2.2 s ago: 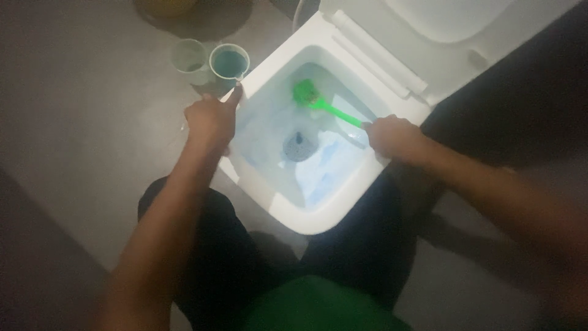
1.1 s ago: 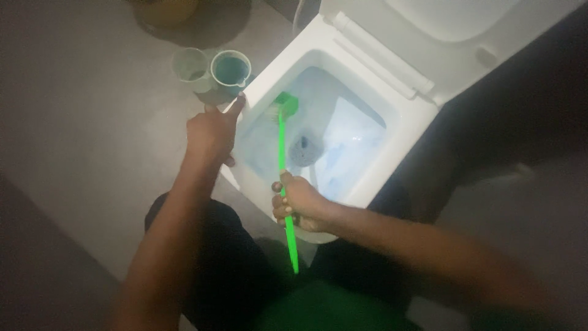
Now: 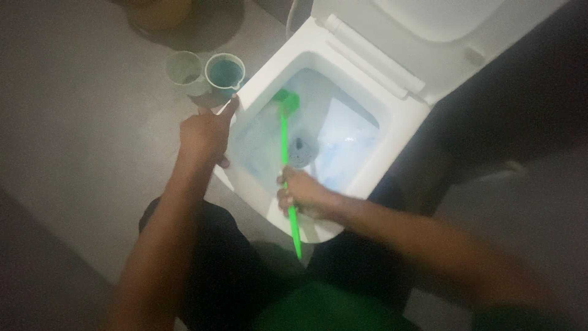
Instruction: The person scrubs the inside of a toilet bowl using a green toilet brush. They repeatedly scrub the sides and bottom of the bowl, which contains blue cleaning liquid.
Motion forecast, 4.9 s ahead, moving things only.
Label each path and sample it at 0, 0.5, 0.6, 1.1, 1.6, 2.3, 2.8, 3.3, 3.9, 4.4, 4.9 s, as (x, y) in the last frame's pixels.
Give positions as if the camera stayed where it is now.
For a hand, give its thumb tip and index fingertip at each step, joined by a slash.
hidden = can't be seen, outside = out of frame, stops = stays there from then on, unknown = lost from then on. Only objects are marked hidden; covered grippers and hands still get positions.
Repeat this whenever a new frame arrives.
green toilet brush: (287, 169) (291, 161) (295, 150) (296, 151) (298, 152) (288, 155) (287, 158) (288, 156) (285, 167) (290, 159) (288, 158)
left hand: (217, 134)/(233, 96) (215, 154)/(234, 99) (216, 153)/(235, 99) (217, 143)/(232, 98) (216, 160)/(233, 98) (217, 132)/(229, 99) (215, 122)/(232, 99) (218, 122)/(232, 98) (219, 124)/(231, 101) (217, 131)/(234, 98) (216, 138)/(232, 98)
right hand: (283, 171)/(278, 183) (286, 166)/(283, 174) (288, 156)/(286, 161) (291, 156)/(286, 164) (291, 157)/(288, 162) (286, 159)/(285, 166) (282, 162)/(281, 171) (285, 163)/(281, 172) (284, 170)/(281, 181) (288, 167)/(289, 170) (283, 165)/(281, 172)

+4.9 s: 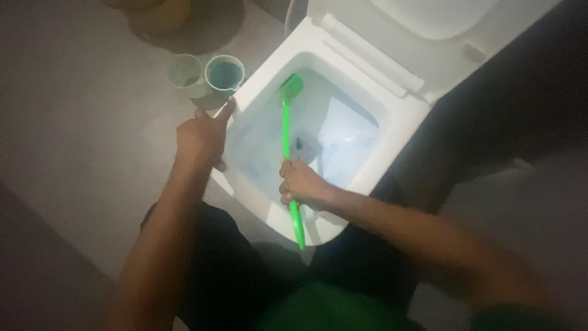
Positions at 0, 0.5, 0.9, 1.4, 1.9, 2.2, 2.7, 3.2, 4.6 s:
green toilet brush: (287, 159) (291, 153) (299, 152) (291, 168) (286, 172) (282, 192) (277, 203) (280, 207) (308, 194)
left hand: (214, 140)/(230, 100) (216, 155)/(231, 102) (218, 139)/(231, 103) (215, 148)/(230, 103) (216, 127)/(232, 100) (215, 146)/(228, 103) (215, 133)/(230, 100) (217, 124)/(231, 97) (213, 125)/(223, 102)
right hand: (282, 166)/(280, 173) (285, 163)/(283, 169) (292, 168)/(292, 178) (285, 173)/(281, 183) (278, 177)/(273, 190) (274, 207)/(276, 217) (274, 209)/(271, 230) (276, 213)/(277, 231) (310, 198)/(326, 214)

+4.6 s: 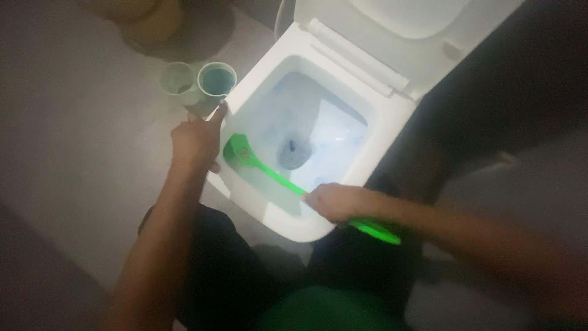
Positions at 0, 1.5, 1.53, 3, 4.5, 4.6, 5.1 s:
green toilet brush: (304, 194) (327, 178) (330, 180) (350, 154) (368, 155) (380, 146) (382, 140)
left hand: (209, 129)/(219, 107) (212, 158)/(221, 108) (213, 157)/(221, 109) (213, 140)/(225, 107) (213, 136)/(224, 101) (211, 147)/(222, 101) (213, 141)/(224, 105)
right hand: (306, 198)/(323, 214) (339, 182)/(365, 189) (340, 184)/(365, 191) (347, 155)/(380, 143) (365, 154)/(396, 142) (375, 148)/(403, 136) (378, 144)/(407, 130)

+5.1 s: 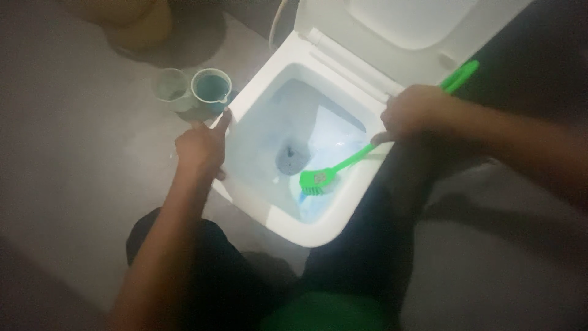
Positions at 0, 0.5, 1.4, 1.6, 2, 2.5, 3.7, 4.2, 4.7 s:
green toilet brush: (380, 141) (380, 127) (375, 193) (361, 188) (334, 208) (314, 219) (337, 169) (328, 174) (331, 174)
left hand: (214, 148)/(224, 112) (216, 147)/(224, 115) (222, 179)/(226, 111) (221, 181)/(225, 111) (219, 180)/(224, 110) (214, 177)/(222, 109) stops
right hand: (377, 145)/(404, 131) (374, 134)/(403, 122) (387, 187)/(371, 199) (406, 198)/(356, 192) (326, 238)/(331, 227) (288, 261)/(309, 245) (310, 196)/(325, 195) (291, 213)/(316, 202) (294, 212)/(315, 201)

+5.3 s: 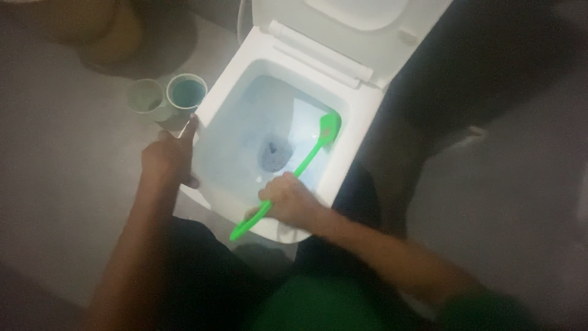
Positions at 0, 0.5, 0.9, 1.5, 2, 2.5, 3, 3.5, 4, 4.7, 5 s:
green toilet brush: (294, 177) (297, 176) (304, 171) (298, 201) (331, 151) (314, 193) (317, 177) (318, 176) (323, 181) (334, 179) (312, 175)
left hand: (191, 184)/(189, 119) (195, 186)/(196, 119) (195, 192)/(196, 123) (191, 156)/(188, 128) (191, 178)/(191, 123) (188, 149)/(189, 120) (184, 170)/(191, 116) (186, 187)/(187, 120) (188, 189)/(184, 120) (191, 168)/(193, 123) (193, 185)/(193, 124)
right hand: (250, 219)/(274, 211) (261, 221)/(281, 212) (269, 211)/(290, 200) (272, 250)/(293, 232) (315, 180)/(337, 177) (288, 237)/(308, 221) (289, 229)/(307, 210) (297, 229)/(313, 208) (314, 224)/(327, 205) (318, 215)/(336, 207) (305, 202)/(318, 203)

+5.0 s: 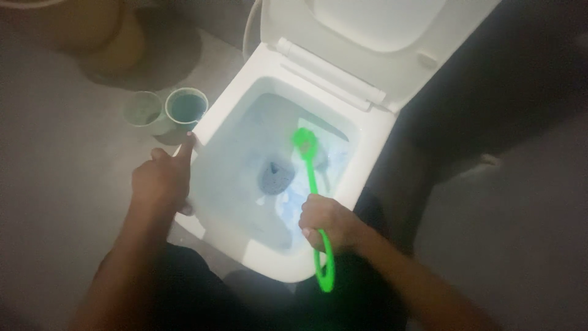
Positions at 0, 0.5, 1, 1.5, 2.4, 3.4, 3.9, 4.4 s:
green toilet brush: (315, 199) (316, 162) (312, 156) (342, 142) (341, 165) (340, 168) (354, 191) (332, 224)
left hand: (184, 203)/(188, 136) (184, 183)/(191, 136) (184, 192)/(190, 138) (184, 169)/(191, 136) (186, 166)/(193, 138) (187, 179)/(196, 138) (189, 178)/(197, 136) (187, 173)/(194, 137)
right hand: (307, 230)/(321, 230) (319, 192)/(330, 194) (319, 185)/(329, 185) (361, 135)/(359, 154) (359, 160)/(364, 176) (353, 168)/(347, 177) (378, 168)/(370, 197) (342, 229)/(343, 241)

